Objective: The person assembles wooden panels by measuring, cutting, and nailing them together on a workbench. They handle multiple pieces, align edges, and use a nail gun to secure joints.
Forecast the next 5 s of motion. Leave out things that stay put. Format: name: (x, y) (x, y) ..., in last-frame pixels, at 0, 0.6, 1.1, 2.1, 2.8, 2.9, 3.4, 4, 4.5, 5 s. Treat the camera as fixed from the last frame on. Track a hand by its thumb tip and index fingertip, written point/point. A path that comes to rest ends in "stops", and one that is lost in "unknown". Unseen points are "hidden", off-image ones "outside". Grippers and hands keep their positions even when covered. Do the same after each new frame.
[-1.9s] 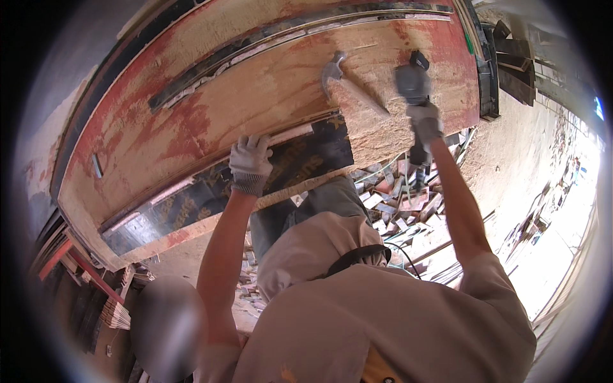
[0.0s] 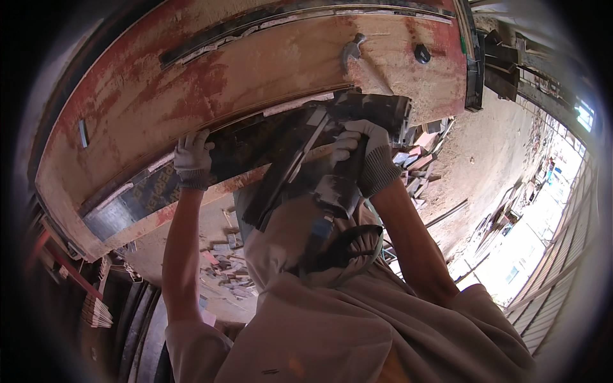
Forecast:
dark pneumatic nail gun: (340, 148) (291, 161) (244, 181) (172, 207) (127, 239) (121, 246) (105, 246) (91, 256) (85, 260) (86, 259)
left hand: (209, 143)/(206, 130) (213, 142)/(209, 129) (180, 156)/(178, 146) (161, 167)/(159, 157) (130, 191)/(126, 182) (128, 192)/(124, 183) (115, 204)/(111, 196) (107, 212)/(101, 207) (107, 214)/(100, 209) (107, 216)/(98, 212)
right hand: (349, 123)/(363, 134) (308, 127)/(317, 136) (272, 138)/(285, 149) (199, 165)/(205, 171) (152, 195)/(159, 206) (145, 203)/(152, 213) (127, 212)/(126, 217) (108, 227)/(108, 229) (100, 233)/(101, 235) (100, 234)/(101, 235)

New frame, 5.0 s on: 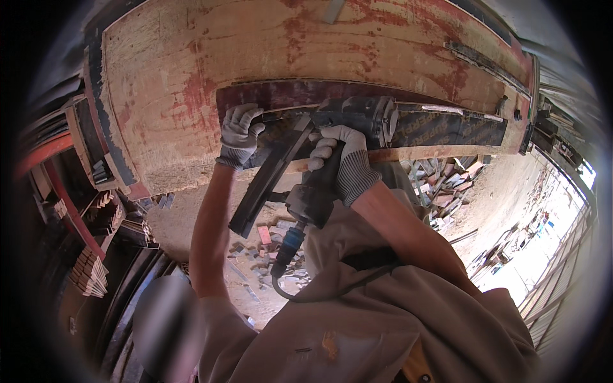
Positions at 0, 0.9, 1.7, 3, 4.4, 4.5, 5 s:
dark pneumatic nail gun: (324, 151) (495, 185) (507, 127) stops
claw hammer with wooden handle: (502, 105) (502, 105) (502, 105) (519, 150) (492, 140) (502, 143) (478, 140)
black plywood panel with edge strip: (393, 124) (393, 124) (410, 115) (380, 88) stops
left hand: (262, 124)/(261, 109) (400, 121)/(407, 89) (421, 120)/(436, 108) (478, 148)/(483, 130) (449, 144)/(454, 127) (443, 143)/(448, 125) (414, 141)/(420, 123)
right hand: (324, 131)/(323, 134) (495, 174)/(494, 177) (501, 127)/(496, 127) (513, 145)/(511, 137) (483, 143)/(485, 132) (488, 143)/(492, 134) (472, 141)/(473, 132)

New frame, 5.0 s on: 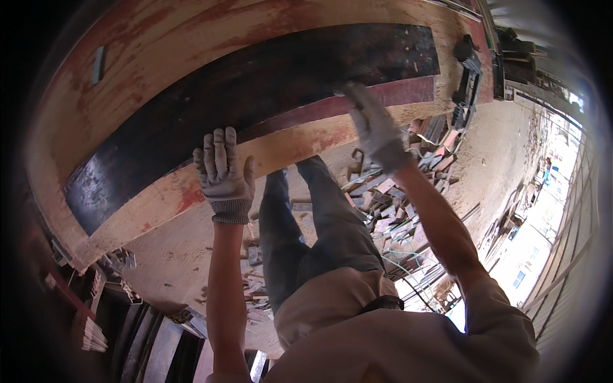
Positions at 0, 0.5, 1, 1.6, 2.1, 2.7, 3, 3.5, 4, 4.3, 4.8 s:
claw hammer with wooden handle: (359, 98) (283, 115) (232, 153) (219, 153) (199, 151) (163, 174) (145, 185) (142, 198) (280, 119) (332, 116) (415, 238)
left hand: (251, 154)/(231, 126) (204, 170)/(182, 147) (170, 192)/(154, 171) (163, 191)/(147, 169) (146, 192)/(140, 173) (125, 199)/(122, 185) (114, 206)/(114, 193) (113, 206)/(109, 191) (212, 157)/(208, 128) (237, 137)/(245, 106) (354, 167)/(390, 134)
right hand: (358, 106)/(360, 88) (284, 146)/(279, 123) (217, 170)/(222, 144) (218, 151)/(217, 130) (193, 170)/(202, 143) (166, 184)/(168, 163) (147, 200)/(148, 180) (153, 208)/(161, 195) (271, 123)/(273, 102) (324, 122)/(327, 105) (397, 236)/(401, 219)

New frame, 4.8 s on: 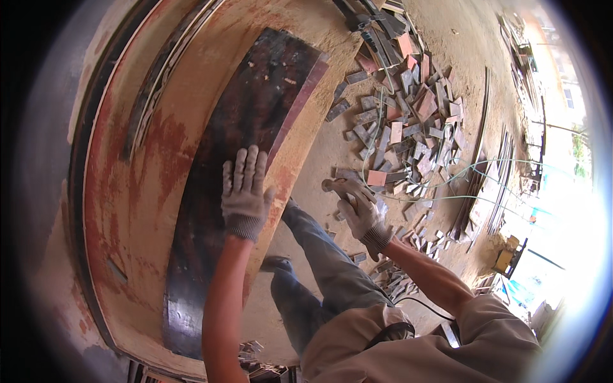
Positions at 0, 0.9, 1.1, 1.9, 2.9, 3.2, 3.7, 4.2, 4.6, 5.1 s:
claw hammer with wooden handle: (350, 196) (371, 56) (322, 80) (272, 24) stops
black plywood panel with edge strip: (218, 177) (218, 177) (218, 177) (215, 232) (191, 372) (164, 375) (149, 380) hidden hidden hidden
left hand: (271, 187)/(259, 152) (271, 188)/(264, 155) (250, 228)/(241, 205) (212, 305)/(213, 293) outside outside outside outside outside outside
right hand: (342, 203)/(335, 188) (353, 80)/(349, 59) (320, 88)/(317, 72) (326, 42)/(318, 46) outside outside outside (214, 382)/(216, 380) (261, 368)/(263, 365) (280, 317)/(283, 313)

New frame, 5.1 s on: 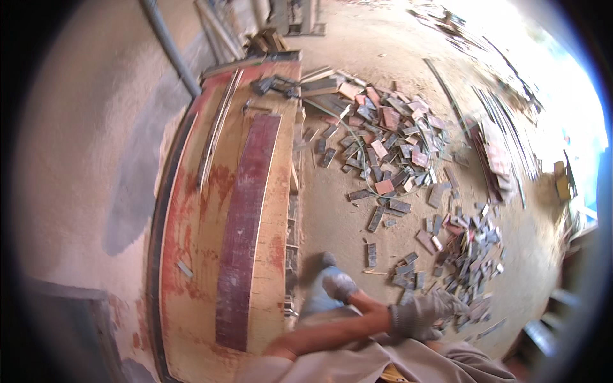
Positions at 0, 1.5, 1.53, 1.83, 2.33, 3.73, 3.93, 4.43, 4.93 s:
black tape measure: (241, 76) (241, 76) (241, 76) (241, 76) (241, 76) (265, 88) (270, 88) (265, 95) (263, 98)
long thin black wooden strip: (217, 124) (239, 127) (242, 129) (253, 160) (253, 203) (248, 182) (243, 206) (247, 221) (249, 229)
left hand: (437, 335)/(462, 308) (237, 129)/(220, 128) (239, 131)/(224, 132) (243, 164)/(231, 168) (243, 227)/(232, 226) (260, 134)/(258, 138) (251, 151)/(240, 149) (249, 165)/(242, 163) (248, 171)/(241, 169)
right hand: (324, 285)/(327, 284) (243, 104)/(236, 102) (245, 106)/(237, 104) (266, 103)/(258, 102) (262, 143)/(254, 143) (276, 108)/(276, 111) (274, 99)/(275, 100) (268, 101)/(271, 99) (265, 104)/(268, 104)

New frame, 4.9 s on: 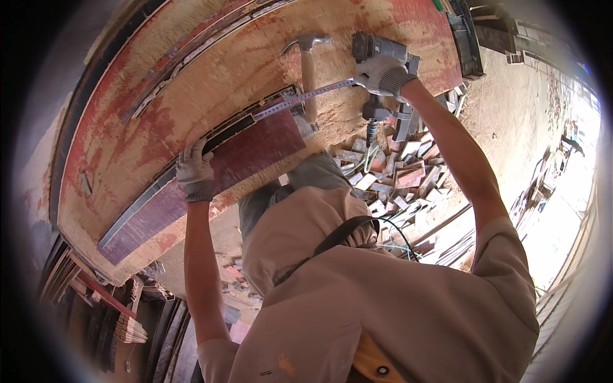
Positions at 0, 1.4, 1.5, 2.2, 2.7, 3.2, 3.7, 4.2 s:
dark pneumatic nail gun: (388, 67) (418, 75) (421, 67) (247, 180) (224, 186) (198, 207) (162, 236) (146, 246)
black tape measure: (364, 79) (352, 15) stops
long thin black wooden strip: (172, 170) (193, 154) stops
left hand: (208, 153)/(202, 139) (230, 111)/(224, 94) (218, 134)/(211, 119) (216, 149)/(212, 135) (220, 147)/(217, 133) (206, 157)/(199, 144) (173, 179)/(167, 167) (174, 181)/(167, 168)
right hand: (356, 78)/(363, 78) (382, 67)/(385, 69) (393, 70)/(392, 72) (289, 141)/(307, 146) (282, 134)/(285, 138) (254, 143)/(254, 149) (212, 168)/(208, 171) (188, 181)/(188, 184)

